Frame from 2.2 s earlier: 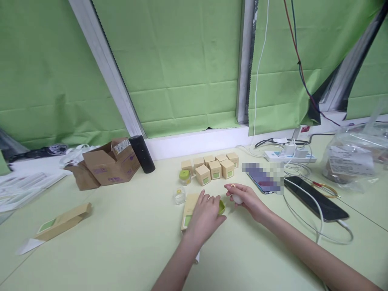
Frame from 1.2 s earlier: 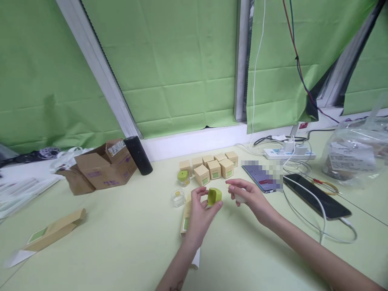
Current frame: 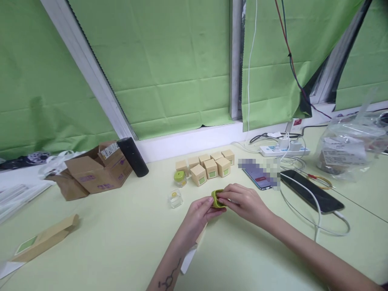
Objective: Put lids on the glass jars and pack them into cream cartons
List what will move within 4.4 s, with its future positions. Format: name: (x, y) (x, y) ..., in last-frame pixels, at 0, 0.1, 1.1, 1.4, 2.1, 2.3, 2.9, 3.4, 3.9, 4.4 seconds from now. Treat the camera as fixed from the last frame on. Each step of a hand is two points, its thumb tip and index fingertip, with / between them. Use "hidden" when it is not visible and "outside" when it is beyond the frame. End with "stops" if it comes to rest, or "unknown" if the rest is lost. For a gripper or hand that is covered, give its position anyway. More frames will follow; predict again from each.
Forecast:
left hand: (216, 197)/(226, 201) (216, 198)/(225, 202) (216, 199)/(222, 205) (216, 200)/(222, 205) (217, 198)/(226, 204) (217, 197)/(225, 203) (220, 201)/(224, 210) (222, 203)/(225, 208) (220, 200)/(228, 206) (218, 199)/(228, 203)
right hand: (223, 200)/(217, 199) (223, 201)/(217, 199) (223, 201)/(222, 203) (222, 200)/(222, 201) (224, 203)/(219, 202) (226, 203)/(218, 201) (225, 202)/(227, 205) (227, 201)/(229, 207) (225, 203)/(222, 205) (228, 200)/(221, 202)

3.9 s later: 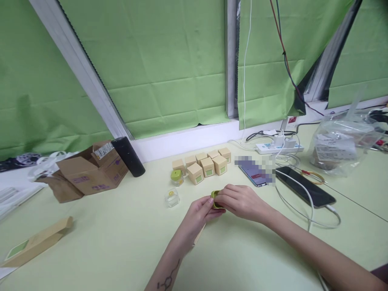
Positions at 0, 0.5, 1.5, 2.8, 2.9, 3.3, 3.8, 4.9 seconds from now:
green jar lid: (216, 200) (217, 198) (218, 196) (218, 209) (216, 205) (221, 208) (223, 208) (211, 208)
white lid insert: hidden hidden hidden hidden hidden (235, 206) (240, 205) (218, 205)
left hand: (216, 197)/(224, 203) (213, 197)/(223, 200) (217, 199)/(223, 196) (220, 211)/(226, 212) (219, 208)/(224, 209) (220, 211)/(222, 213) (214, 202)/(217, 212) (207, 192)/(225, 202)
right hand: (221, 201)/(218, 202) (223, 198)/(217, 200) (222, 197)/(219, 199) (225, 209)/(215, 207) (228, 206)/(216, 202) (220, 227)/(215, 200) (222, 220)/(221, 195) (215, 215)/(209, 200)

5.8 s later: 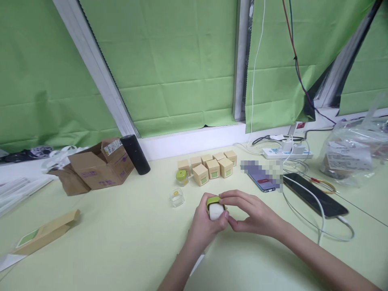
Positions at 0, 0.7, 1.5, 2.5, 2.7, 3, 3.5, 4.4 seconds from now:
green jar lid: (214, 203) (216, 205) (223, 205) (223, 183) (223, 187) (226, 189) (201, 193) (200, 200)
clear glass jar: (177, 198) (177, 198) (177, 198) (178, 198) (182, 204) (186, 205) (194, 202) (191, 206)
white lid insert: (216, 211) (218, 211) (226, 206) hidden hidden hidden hidden hidden
left hand: (228, 214)/(219, 204) (230, 209)/(223, 207) (231, 209)/(229, 197) (182, 205)/(175, 191) (183, 213)/(178, 192) (191, 216)/(189, 197) (204, 210)/(200, 197) (202, 212)/(196, 197)
right hand: (231, 213)/(221, 206) (233, 218)/(223, 208) (230, 215)/(219, 200) (222, 190)/(220, 182) (223, 192)/(224, 187) (226, 190)/(226, 180) (200, 195)/(204, 188) (199, 214)/(197, 200)

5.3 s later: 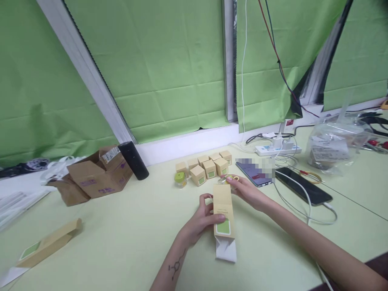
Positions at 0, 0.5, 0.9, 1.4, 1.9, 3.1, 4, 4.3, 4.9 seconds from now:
cream carton with green label: (224, 217) (225, 215) (223, 211) (204, 205) (207, 206) (208, 206) (211, 203) (212, 206) (213, 211)
left hand: (224, 216)/(215, 199) (223, 204)/(219, 198) (220, 200)/(223, 196) (199, 191)/(205, 191) (201, 192)/(209, 191) (205, 194)/(212, 195) (212, 203)/(212, 193) (205, 198)/(215, 192) (209, 199)/(209, 197)
right hand: (227, 178)/(219, 179) (225, 192)/(222, 192) (221, 187)/(220, 199) (216, 232)/(207, 204) (213, 230)/(202, 222) (214, 219)/(214, 214) (220, 196)/(215, 190) (219, 198)/(215, 195) (215, 199)/(210, 196)

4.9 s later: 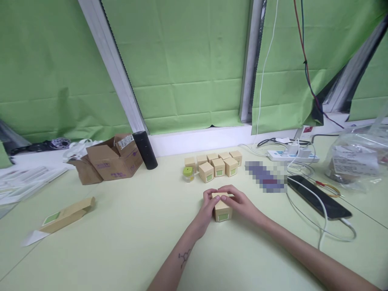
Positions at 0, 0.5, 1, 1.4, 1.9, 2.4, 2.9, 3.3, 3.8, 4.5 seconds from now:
cream carton with green label: (222, 208) (223, 208) (223, 209) (222, 209) (208, 201) (170, 173) stops
cream carton with green label: (64, 217) (64, 217) (64, 217) (64, 217) (64, 217) (64, 217) (78, 215) (134, 210) (157, 197) (157, 197)
green jar lid: (188, 171) (188, 171) (188, 171) (188, 171) (188, 171) (188, 171) (188, 171) (196, 185) (210, 209) (232, 199)
clear glass jar: (189, 177) (189, 177) (189, 177) (189, 177) (189, 177) (189, 177) (189, 177) (196, 192) (208, 218) (214, 191)
left hand: (217, 196)/(216, 193) (217, 195)/(217, 196) (216, 194)/(216, 197) (212, 192)/(215, 198) (207, 208)/(202, 192) (169, 172)/(165, 169) (95, 206)/(80, 206) (145, 214)/(140, 201) (213, 237)/(199, 195) (217, 199)/(213, 177)
right hand: (224, 196)/(218, 193) (223, 198)/(218, 194) (223, 198)/(218, 194) (223, 198)/(218, 195) (228, 188)/(223, 191) (222, 196)/(219, 196) (208, 199)/(200, 194) (180, 176)/(181, 170) (211, 220)/(202, 204) (233, 184)/(225, 180)

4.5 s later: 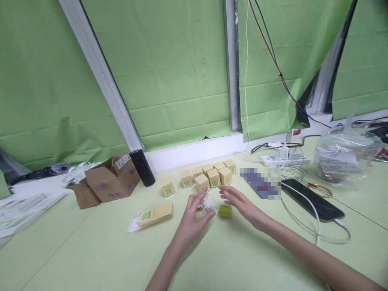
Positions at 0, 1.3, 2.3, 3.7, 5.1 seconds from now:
green jar lid: (226, 211) (233, 212) (218, 215) (220, 218) (221, 218)
clear glass jar: (208, 204) (202, 210) stops
small yellow loop: hidden (233, 190) (223, 210) (222, 218) (224, 208)
left hand: (211, 211)/(207, 190) (233, 216)/(231, 207) (212, 216)/(219, 215) (217, 220)/(221, 218) (217, 219)/(222, 219)
right hand: (225, 195)/(219, 191) (230, 191)/(229, 195) (223, 214)/(221, 210) (224, 217)/(222, 217) (224, 213)/(221, 207)

